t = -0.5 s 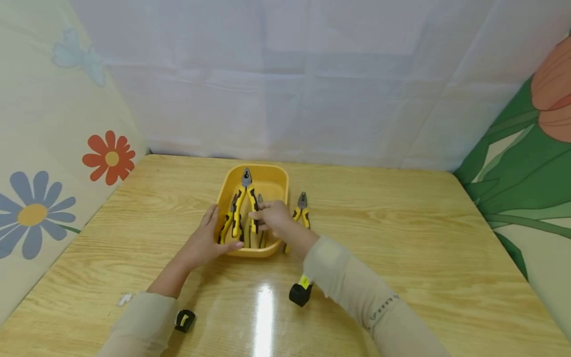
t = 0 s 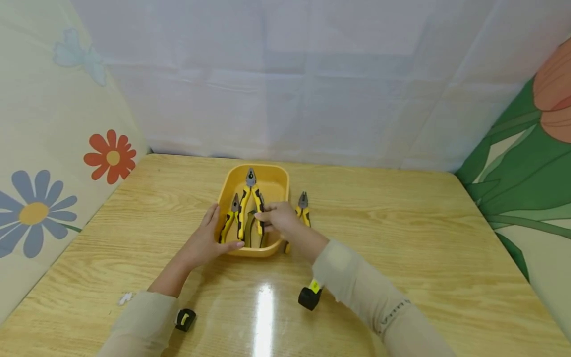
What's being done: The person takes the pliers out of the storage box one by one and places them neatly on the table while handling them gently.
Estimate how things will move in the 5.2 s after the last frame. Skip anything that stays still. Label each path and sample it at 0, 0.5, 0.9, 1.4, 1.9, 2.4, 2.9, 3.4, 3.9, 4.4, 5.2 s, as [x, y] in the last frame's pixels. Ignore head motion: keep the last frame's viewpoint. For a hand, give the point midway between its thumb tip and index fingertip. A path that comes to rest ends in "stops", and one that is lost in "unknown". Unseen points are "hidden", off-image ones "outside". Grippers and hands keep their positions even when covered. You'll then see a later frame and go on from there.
yellow and black pliers: [251, 196] [255, 197] [261, 196] [266, 197] [273, 198] [279, 200] [286, 203] [296, 204] [304, 206] [311, 208] [319, 210]
right hand: [259, 212] [262, 214] [268, 214] [274, 216] [281, 217] [288, 219] [294, 222] [304, 223] [310, 223] [320, 226] [329, 229]

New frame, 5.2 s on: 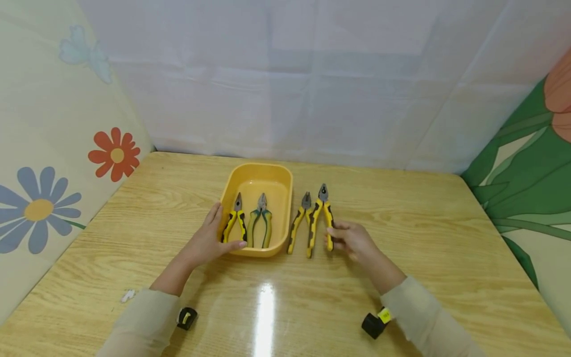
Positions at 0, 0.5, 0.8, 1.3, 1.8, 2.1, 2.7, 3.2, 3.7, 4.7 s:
yellow and black pliers: [322, 210] [327, 215] [330, 217] [330, 219] stops
right hand: [332, 230] [337, 233] [339, 234] [339, 238] stops

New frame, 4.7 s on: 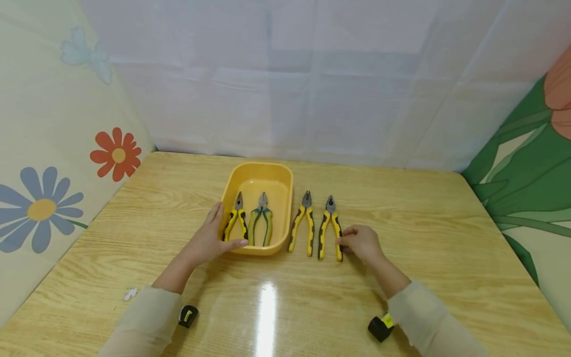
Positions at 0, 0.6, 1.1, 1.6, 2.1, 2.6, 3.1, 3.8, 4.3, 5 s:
right hand: [342, 239] [339, 232] [325, 225] [313, 219] [298, 216] [289, 218] [284, 217] [278, 216] [274, 217] [270, 217]

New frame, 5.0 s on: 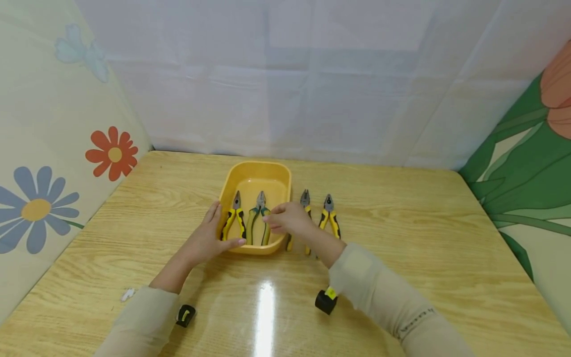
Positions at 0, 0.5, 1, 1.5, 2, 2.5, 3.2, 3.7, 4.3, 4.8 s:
right hand: [268, 217] [265, 218] [262, 221] [261, 227] [259, 229] [258, 230] [261, 230] stops

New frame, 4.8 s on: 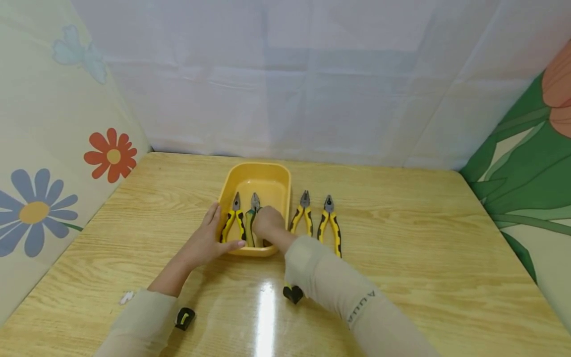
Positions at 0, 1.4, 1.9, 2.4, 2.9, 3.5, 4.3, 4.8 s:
green-handled pliers: [255, 216] [255, 216] [256, 210] [259, 204] [260, 201] [263, 203] [273, 205] [278, 206]
right hand: [261, 228] [263, 221] [265, 219] [268, 211] [268, 211] [271, 213] [282, 216] [288, 215]

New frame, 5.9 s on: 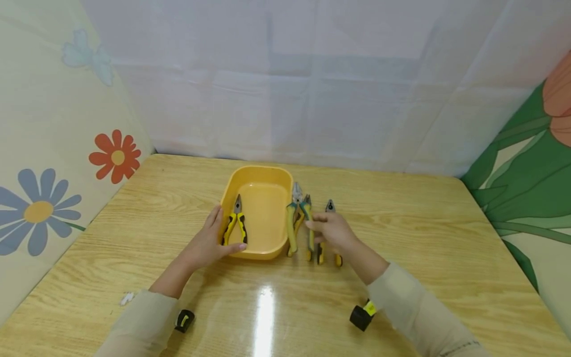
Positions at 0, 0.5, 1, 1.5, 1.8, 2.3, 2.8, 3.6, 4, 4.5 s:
green-handled pliers: [299, 211] [308, 212] [314, 214] [322, 218] [328, 220] [340, 224] [346, 227] [354, 228] stops
right hand: [310, 223] [320, 222] [326, 226] [334, 230] [339, 231] [352, 234] [359, 238] [368, 239] stops

